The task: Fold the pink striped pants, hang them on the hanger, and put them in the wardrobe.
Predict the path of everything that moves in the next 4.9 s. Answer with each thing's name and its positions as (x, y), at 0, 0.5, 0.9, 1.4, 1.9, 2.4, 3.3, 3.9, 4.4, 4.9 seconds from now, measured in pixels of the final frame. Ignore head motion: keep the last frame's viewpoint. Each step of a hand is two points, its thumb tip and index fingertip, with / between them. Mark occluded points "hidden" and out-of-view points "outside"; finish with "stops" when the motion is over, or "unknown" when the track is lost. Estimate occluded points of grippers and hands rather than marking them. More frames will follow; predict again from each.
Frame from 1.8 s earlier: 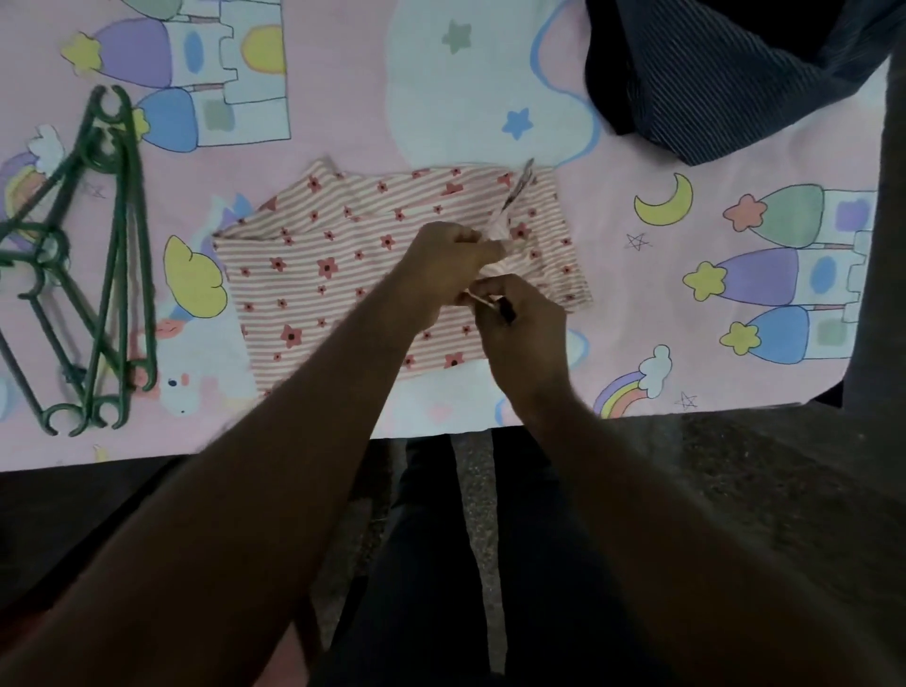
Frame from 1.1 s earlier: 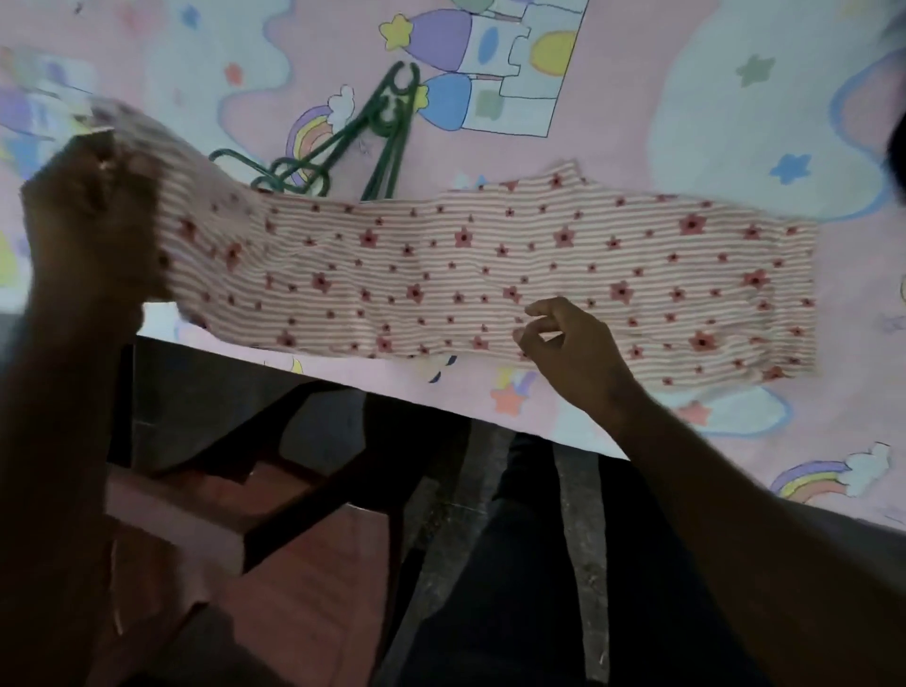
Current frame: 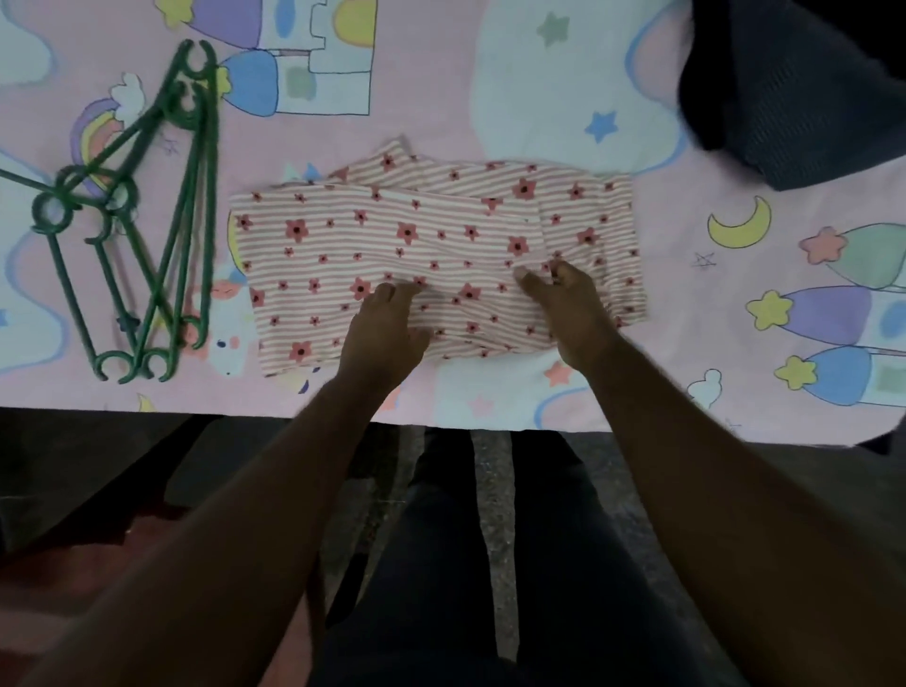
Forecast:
pink striped floral pants: (439, 262) (436, 253) (451, 254) (457, 260) (448, 265) (452, 262) (459, 300) (458, 293) (469, 290) (470, 262)
left hand: (425, 333)/(414, 289) (468, 324)/(486, 279) (537, 352)/(532, 306) (320, 315)/(263, 296) (303, 347)/(300, 358) (317, 354)/(311, 369) (296, 364)/(266, 355) (342, 323)/(310, 280) unknown
right hand: (512, 276)/(517, 277) (537, 245)/(532, 229) (604, 284)/(613, 268) (621, 301)/(634, 274) (601, 264)/(625, 224) (582, 261)/(639, 234) (639, 290)/(678, 259) (512, 270)/(522, 215) (558, 252)/(586, 225) (596, 262)/(618, 257)

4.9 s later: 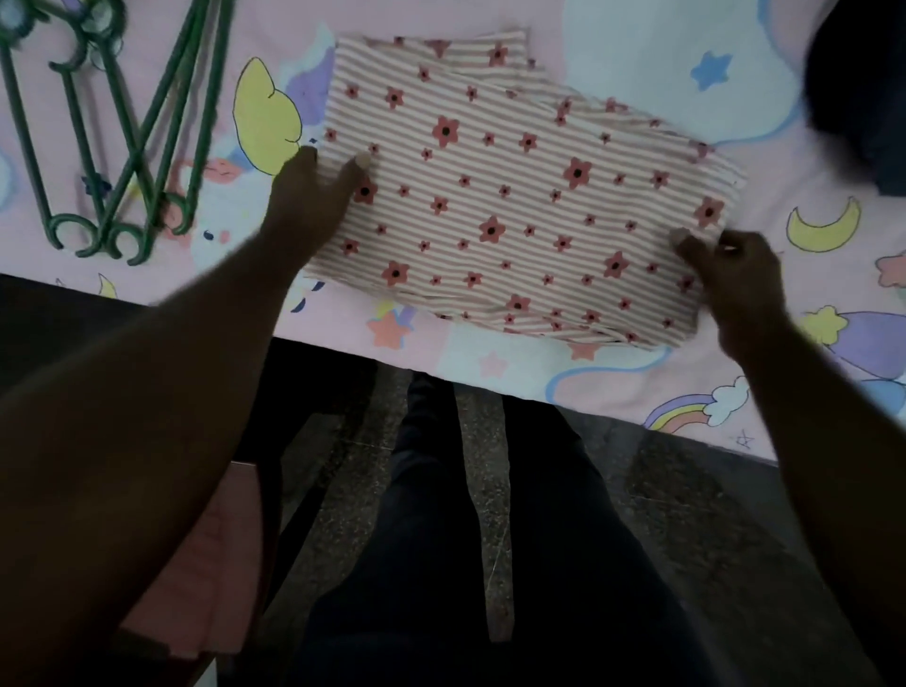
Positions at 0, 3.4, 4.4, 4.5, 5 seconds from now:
pink striped floral pants: (521, 201) (529, 189) (528, 200) (532, 197) (540, 187)
green plastic hanger: (120, 78) (345, 91) (355, 143) stops
left hand: (366, 143)/(341, 166) (319, 203)/(329, 205) (303, 239)/(305, 249) (303, 241)/(303, 252) (315, 242)/(304, 250)
right hand: (668, 231)/(684, 233) (407, 286)/(425, 163) (319, 182)/(344, 185) (311, 171)/(337, 167) (342, 160)/(370, 133)

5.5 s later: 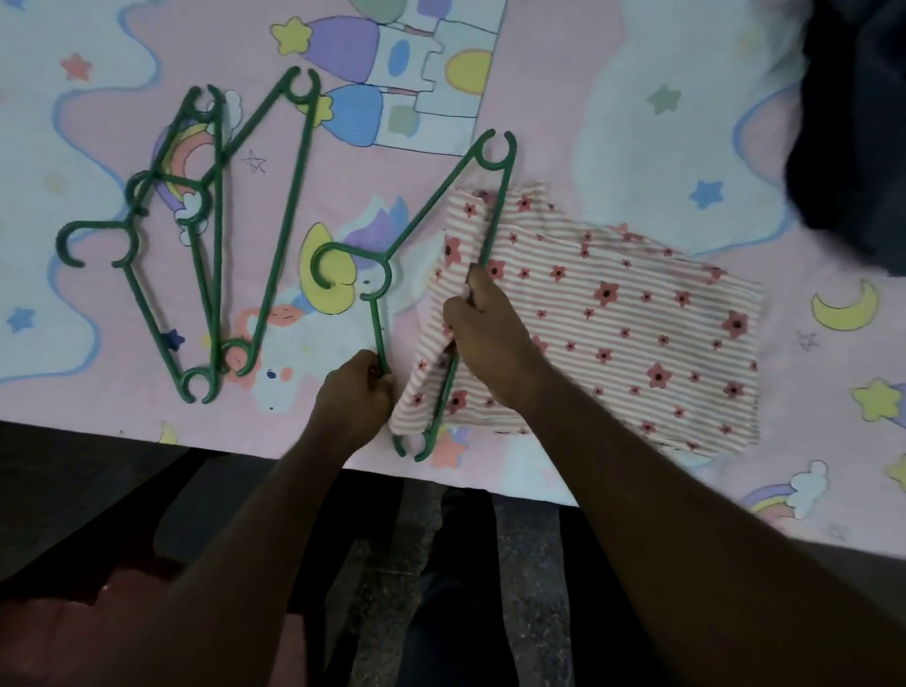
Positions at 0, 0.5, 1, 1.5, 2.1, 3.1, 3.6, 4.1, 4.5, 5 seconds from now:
pink striped floral pants: (595, 333) (648, 329) (637, 337) (650, 334) (645, 329) (659, 332) (659, 333) (656, 331) (665, 336) (676, 341)
green plastic hanger: (425, 283) (492, 288) (510, 306) (524, 309) (521, 322) (523, 331) (533, 341) stops
left hand: (386, 377)/(376, 385) (459, 377)/(459, 377) (498, 401)/(494, 399) (517, 406)/(509, 407) (507, 419)/(495, 421) (588, 369)/(552, 363) (618, 383)/(573, 373) (609, 402)/(574, 402) (604, 396)/(553, 404) (591, 431)/(551, 438)
right hand: (454, 306)/(441, 300) (695, 337)/(666, 297) (698, 375)/(700, 366) (708, 414)/(754, 357) (729, 390)/(750, 333) (743, 332)/(778, 310) (726, 398)/(776, 344) (711, 313)/(762, 275) (704, 391)/(755, 345) (595, 266)/(619, 216)

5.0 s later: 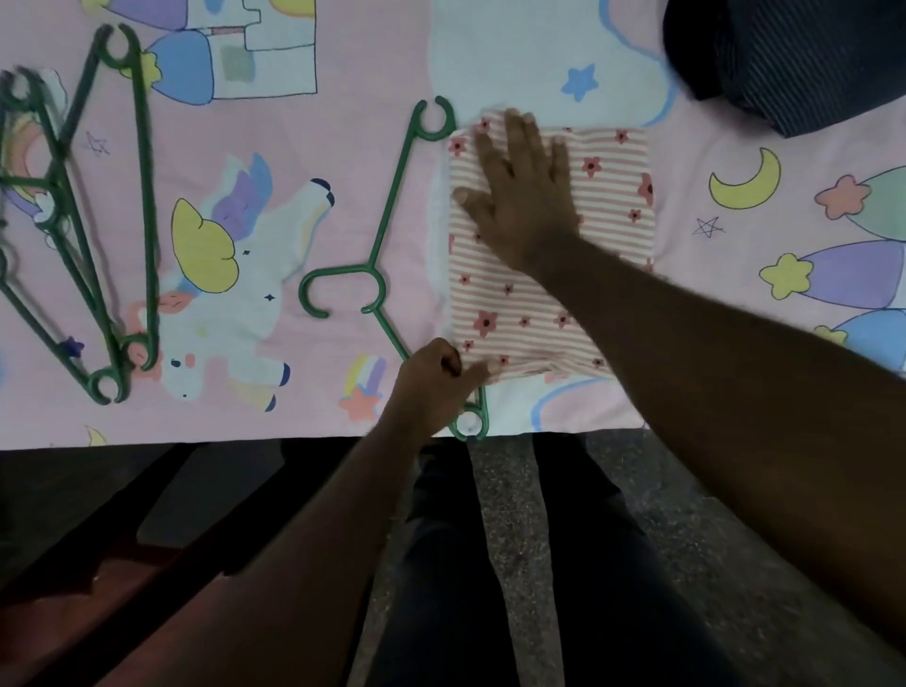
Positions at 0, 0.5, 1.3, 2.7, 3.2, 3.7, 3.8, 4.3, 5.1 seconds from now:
left hand: (490, 361)/(454, 376) (480, 298)/(468, 297) unknown
right hand: (467, 190)/(486, 129) (578, 322)/(584, 272) unknown

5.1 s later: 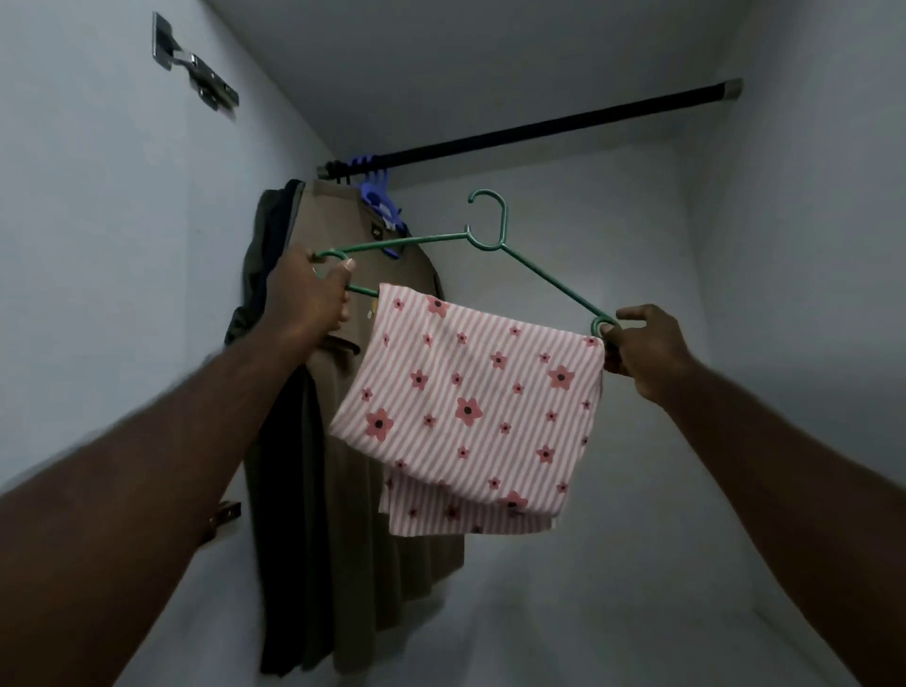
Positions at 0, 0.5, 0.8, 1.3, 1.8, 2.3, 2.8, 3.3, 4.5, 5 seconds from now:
pink striped floral pants: (474, 411) (439, 334) (417, 318) (415, 304) (417, 300) (405, 299) (408, 305) (418, 311) (416, 290) (417, 289)
green plastic hanger: (478, 269) (437, 239) (413, 229) (409, 220) (415, 222) (414, 220) (417, 236) (432, 270) stops
left hand: (347, 256)/(327, 261) (356, 197)/(331, 189) (348, 188)/(319, 179) (341, 168)/(322, 163) (368, 159)/(353, 157) (354, 165)/(341, 167) (353, 176)/(336, 156) (389, 288)/(388, 289) (411, 318)/(401, 300) (423, 300)/(412, 294)
right hand: (603, 327)/(612, 319) (517, 279)/(524, 271) (482, 268)/(485, 264) (460, 256)/(463, 264) (449, 259)/(451, 273) (429, 251)/(432, 254) (433, 250)/(442, 251) (424, 293)/(420, 295) (431, 333)/(426, 322) (401, 343)/(396, 324)

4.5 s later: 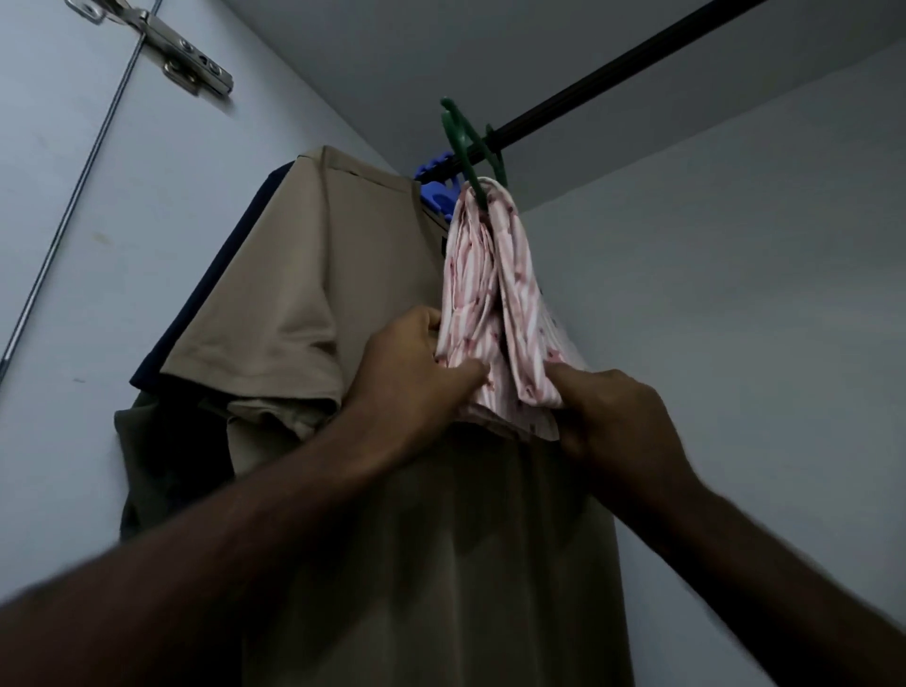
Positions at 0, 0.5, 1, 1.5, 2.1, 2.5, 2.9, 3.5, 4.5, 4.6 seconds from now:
pink striped floral pants: (498, 312) (494, 309) (509, 318) (507, 326) (500, 326) (494, 323) (475, 336) (428, 358) stops
green plastic hanger: (481, 163) (481, 163) (481, 163) (481, 163) (481, 163) (465, 178) (448, 196) (418, 196) hidden hidden
left hand: (491, 370)/(471, 337) (511, 328)/(493, 321) (447, 337)/(436, 312) (450, 355)/(460, 337) (477, 371)/(466, 330) (448, 124)/(406, 108) (373, 149)/(383, 159) (453, 282)/(455, 233) unknown
right hand: (538, 400)/(530, 379) (473, 426)/(466, 386) (578, 368)/(561, 375) (576, 405)/(557, 384) (590, 418)/(621, 406) (490, 235)/(515, 201) (436, 210)/(435, 196) (459, 277)/(458, 279) unknown

